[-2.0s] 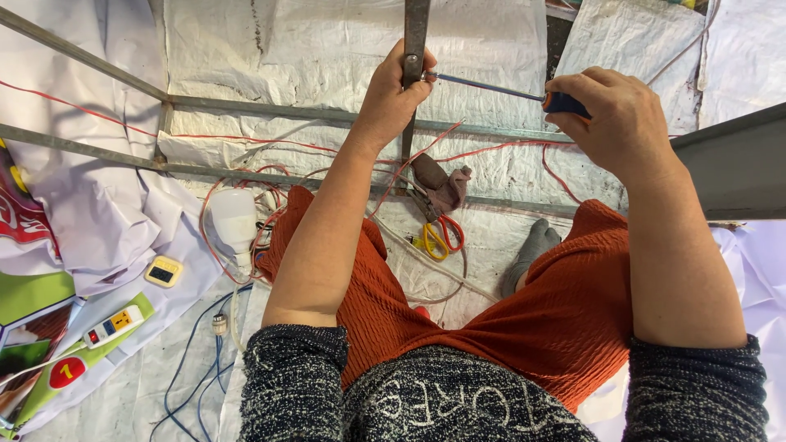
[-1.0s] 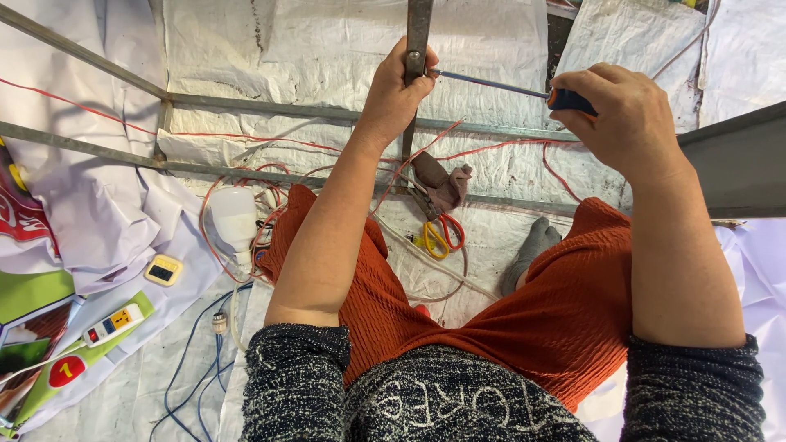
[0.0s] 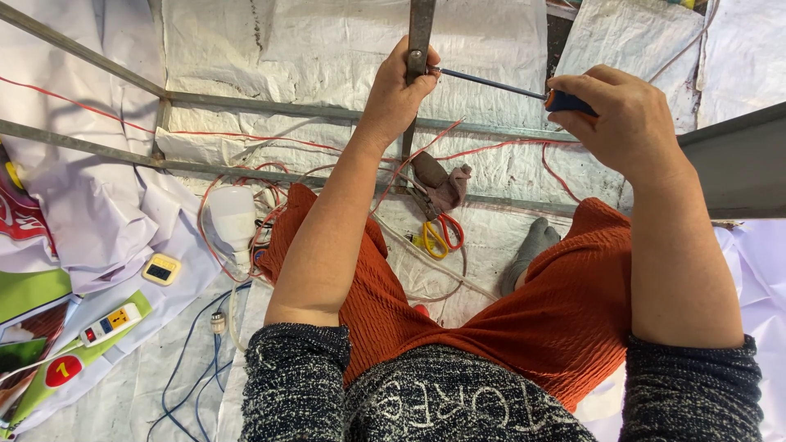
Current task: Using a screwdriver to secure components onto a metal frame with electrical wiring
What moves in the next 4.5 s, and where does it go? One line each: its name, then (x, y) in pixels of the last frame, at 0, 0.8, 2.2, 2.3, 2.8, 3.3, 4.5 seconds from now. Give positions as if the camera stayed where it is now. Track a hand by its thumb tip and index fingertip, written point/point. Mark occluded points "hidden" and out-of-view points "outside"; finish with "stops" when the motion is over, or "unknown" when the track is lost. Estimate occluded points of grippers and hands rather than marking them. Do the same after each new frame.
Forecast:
blue and orange screwdriver: (543, 97) (541, 98) (536, 105) (537, 105) (538, 108) (551, 105) (529, 109)
left hand: (433, 77)/(435, 65) (431, 79)/(434, 66) (430, 81)/(433, 63) (431, 81)/(433, 63) (431, 83)/(435, 58) (429, 84)/(426, 47) (404, 82)/(402, 73)
right hand: (555, 113)/(554, 81) (555, 110)/(551, 76) (558, 120)/(557, 101) (562, 113)/(551, 96) (552, 116)/(555, 91) (565, 115)/(569, 91) (548, 123)/(544, 103)

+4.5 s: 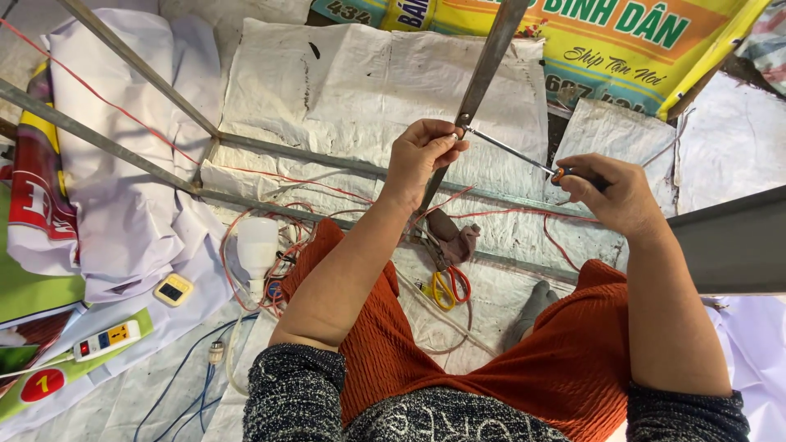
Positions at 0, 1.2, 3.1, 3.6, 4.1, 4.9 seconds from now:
blue and orange screwdriver: (549, 171) (546, 146) hidden hidden (571, 165) (517, 193)
left hand: (453, 139)/(452, 132) (475, 124)/(462, 108) (447, 130)/(441, 138) (454, 166)/(445, 175) (438, 139)/(425, 151) (451, 125)/(460, 120)
right hand: (565, 182)/(561, 168) (558, 155)/(554, 152) unknown

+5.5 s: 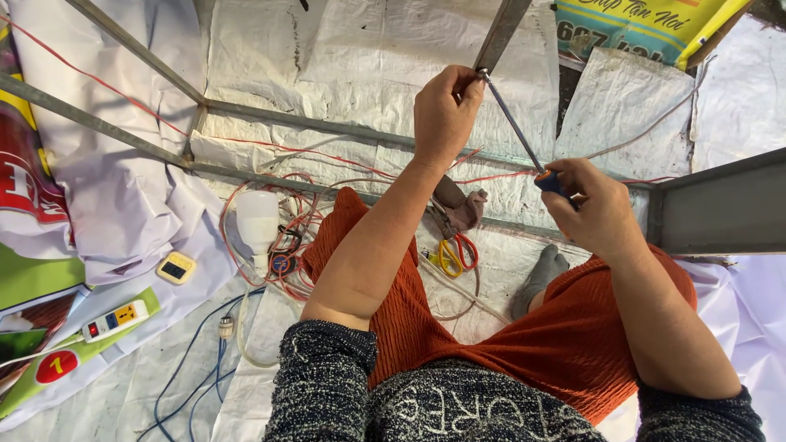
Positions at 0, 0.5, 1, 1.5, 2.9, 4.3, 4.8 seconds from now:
blue and orange screwdriver: (539, 169) (533, 175) (534, 174) (528, 177) (500, 184) (514, 183) (564, 217)
left hand: (478, 82)/(477, 84) (479, 79)/(480, 83) (479, 79)/(480, 84) (481, 80)/(484, 85) (498, 97)/(501, 125) (491, 79)/(481, 68) unknown
right hand: (552, 196)/(549, 172) (539, 200)/(543, 178) (538, 200)/(547, 177) (544, 193)/(522, 177) (504, 207)/(495, 206) (518, 219)/(506, 197) (559, 197)/(550, 184)

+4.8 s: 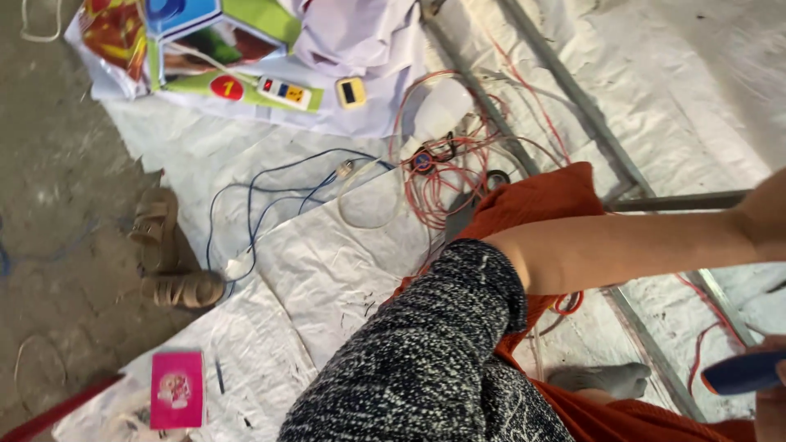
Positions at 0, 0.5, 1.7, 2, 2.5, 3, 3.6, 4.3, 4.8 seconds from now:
blue and orange screwdriver: (749, 372) (757, 351) outside outside outside (763, 300) (766, 300) (766, 298) outside
right hand: (773, 354)/(771, 333) (761, 352)/(768, 330) (760, 348)/(762, 333) (752, 343)/(757, 331) (742, 339)/(744, 327) (722, 338)/(711, 323) (728, 335)/(715, 315) (730, 338)/(714, 300) (785, 358)/(745, 321)

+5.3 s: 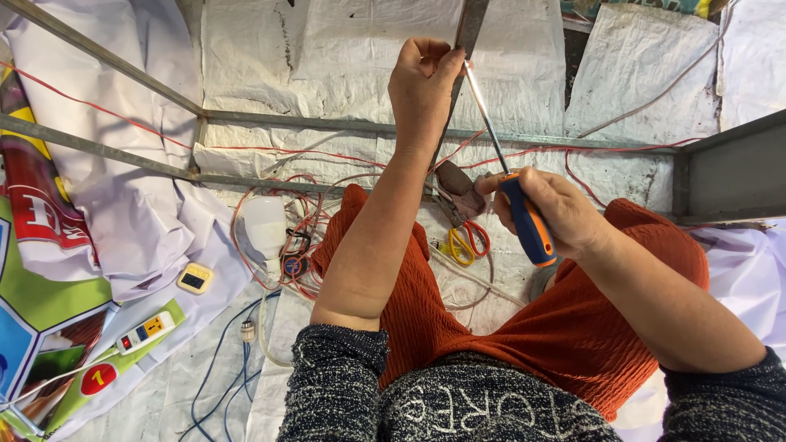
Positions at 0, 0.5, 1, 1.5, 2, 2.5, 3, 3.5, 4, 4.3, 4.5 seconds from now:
right hand: (522, 173)/(479, 188) (502, 184)/(511, 191) (507, 179)/(496, 164) (486, 189)/(495, 184) (494, 178)/(484, 164) stops

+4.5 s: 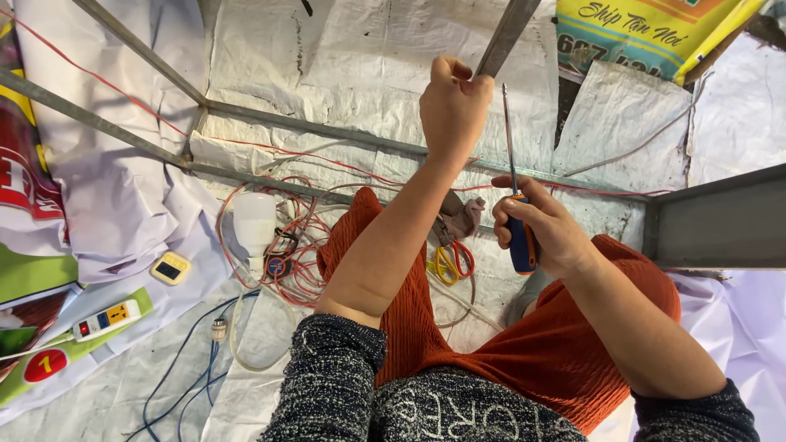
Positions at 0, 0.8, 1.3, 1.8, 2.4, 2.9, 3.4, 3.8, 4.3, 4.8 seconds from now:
blue and orange screwdriver: (515, 187) (523, 186) (524, 185) (524, 184) (525, 186) (471, 248) hidden hidden hidden (430, 270)
small silver screw with washer: hidden hidden hidden hidden hidden (430, 165) (434, 173) (466, 187) hidden hidden
left hand: (479, 82)/(469, 78) (487, 84)/(470, 69) (483, 76)/(469, 74) (483, 80)/(463, 63) (466, 84)/(460, 66) (432, 134)/(444, 143) (431, 136)/(445, 146) (480, 158)/(483, 164) (564, 242)/(552, 243) (525, 192)/(504, 195)
right hand: (503, 202)/(493, 186) (506, 202)/(496, 184) (506, 203)/(496, 185) (506, 203)/(495, 185) (507, 205)/(498, 186) (481, 264)/(473, 260) (440, 262)/(440, 259) (472, 180)/(438, 185) (529, 217)/(510, 209) (765, 401)/(718, 373)

